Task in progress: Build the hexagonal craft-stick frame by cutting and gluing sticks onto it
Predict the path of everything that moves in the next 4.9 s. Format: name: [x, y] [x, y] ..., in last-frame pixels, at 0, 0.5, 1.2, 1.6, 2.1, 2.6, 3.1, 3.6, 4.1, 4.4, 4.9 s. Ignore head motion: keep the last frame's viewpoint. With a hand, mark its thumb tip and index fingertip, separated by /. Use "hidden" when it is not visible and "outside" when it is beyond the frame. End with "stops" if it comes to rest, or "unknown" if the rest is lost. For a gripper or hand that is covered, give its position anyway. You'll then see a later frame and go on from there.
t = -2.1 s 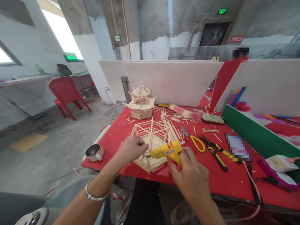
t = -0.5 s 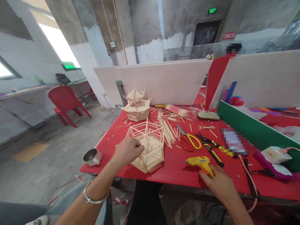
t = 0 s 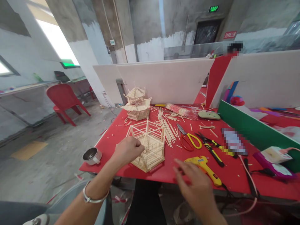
right hand: [179, 170]/[177, 161] [140, 168]/[135, 165] [142, 167]/[134, 164] [142, 167]/[135, 164] [141, 168]/[135, 164] [142, 167]/[135, 164] [144, 167]/[136, 165] stops

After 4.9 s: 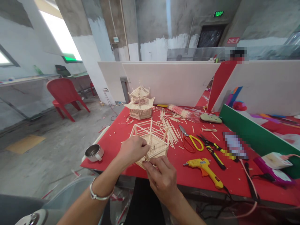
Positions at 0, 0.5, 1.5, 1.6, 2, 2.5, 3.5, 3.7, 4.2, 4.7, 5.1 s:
left hand: [147, 146]/[141, 154] [147, 146]/[141, 152] [147, 142]/[136, 153] [137, 142]/[130, 156] [117, 154]/[121, 155] [124, 148]/[126, 145] [125, 147]/[126, 144] [125, 148]/[127, 144] [126, 151]/[127, 146] [124, 155]/[126, 150] [124, 153]/[125, 148]
right hand: [150, 166]/[144, 163] [149, 166]/[144, 163] [147, 172]/[145, 161] [153, 176]/[153, 165] [170, 175]/[168, 171] [170, 167]/[165, 169] [169, 170]/[169, 160] [169, 172]/[171, 160] [171, 175]/[172, 162] [170, 174]/[166, 173] [167, 174]/[164, 174]

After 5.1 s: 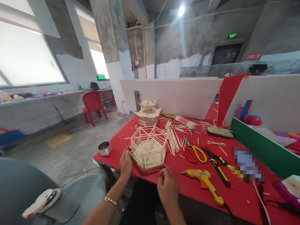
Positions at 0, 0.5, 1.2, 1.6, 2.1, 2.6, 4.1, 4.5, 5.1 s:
clear plastic ruler: hidden hidden hidden hidden hidden hidden [176, 112] [175, 119] [171, 122]
left hand: [128, 150]/[130, 147] [129, 147]/[128, 143] [137, 175]/[141, 171] [183, 165]/[188, 162] [191, 143]/[194, 139] [179, 143]/[176, 133] [173, 136]/[173, 136] [171, 142]/[173, 146] [170, 146]/[170, 150]
right hand: [163, 177]/[160, 176] [162, 178]/[157, 174] [170, 180]/[166, 176] [192, 187]/[185, 184] [203, 159]/[196, 159] [173, 120]/[174, 118] [174, 112]/[176, 117] [174, 121]/[177, 128] [170, 125]/[173, 132]

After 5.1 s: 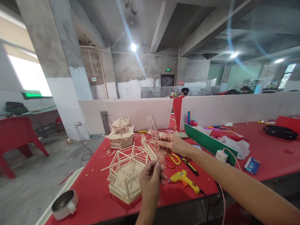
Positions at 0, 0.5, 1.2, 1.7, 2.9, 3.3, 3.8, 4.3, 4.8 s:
clear plastic ruler: [156, 140] [156, 139] [156, 155] [148, 153] [149, 161] stops
left hand: [161, 162]/[161, 165] [150, 159]/[151, 161] [132, 164]/[133, 164] [112, 166]/[113, 163] [115, 163]/[115, 160] [122, 156]/[126, 148] [124, 154]/[130, 146] [124, 156]/[131, 146] [123, 159]/[132, 145]
right hand: [156, 143]/[159, 148] [155, 143]/[157, 148] [161, 151]/[164, 156] [158, 154]/[160, 159] [155, 162]/[156, 166] stops

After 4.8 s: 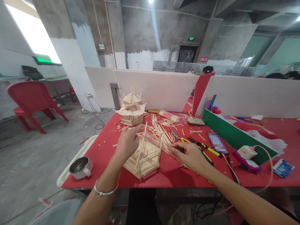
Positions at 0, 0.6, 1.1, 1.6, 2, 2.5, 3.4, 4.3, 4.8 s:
clear plastic ruler: [162, 145] [162, 145] [154, 138] [143, 128] [137, 115] [137, 115] [138, 120] [135, 124] [133, 126]
left hand: [135, 137]/[144, 124] [136, 138]/[146, 126] [148, 130]/[148, 127] [147, 124]/[144, 128] [140, 116]/[136, 115] [137, 115]/[136, 116] [119, 124]/[122, 129] [120, 130]/[123, 132] [119, 131]/[122, 133]
right hand: [171, 148]/[170, 152] [171, 149]/[170, 152] [167, 133]/[165, 136] [147, 115]/[144, 111] [140, 121]/[145, 122] [142, 113]/[141, 104] [141, 125]/[146, 128] [139, 128]/[146, 129] [139, 128]/[145, 127]

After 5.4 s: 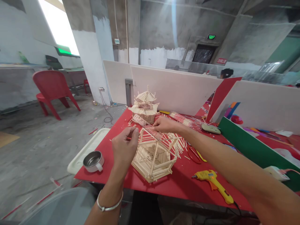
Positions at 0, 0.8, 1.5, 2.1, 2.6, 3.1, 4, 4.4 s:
clear plastic ruler: [148, 127] [147, 127] [147, 126] [146, 126] [146, 126] [151, 121] [147, 124] [148, 123]
left hand: [137, 131]/[138, 132] [137, 131]/[138, 133] [136, 133]/[137, 135] [136, 133]/[137, 136] [135, 134]/[137, 136] [137, 134]/[137, 136] [117, 140]/[123, 138] [140, 127]/[141, 128]
right hand: [153, 130]/[161, 130] [153, 130]/[161, 128] [152, 129]/[159, 129] [152, 128]/[158, 129] [151, 129]/[157, 130] [155, 123]/[162, 125] [151, 127]/[156, 130] [150, 127]/[154, 130]

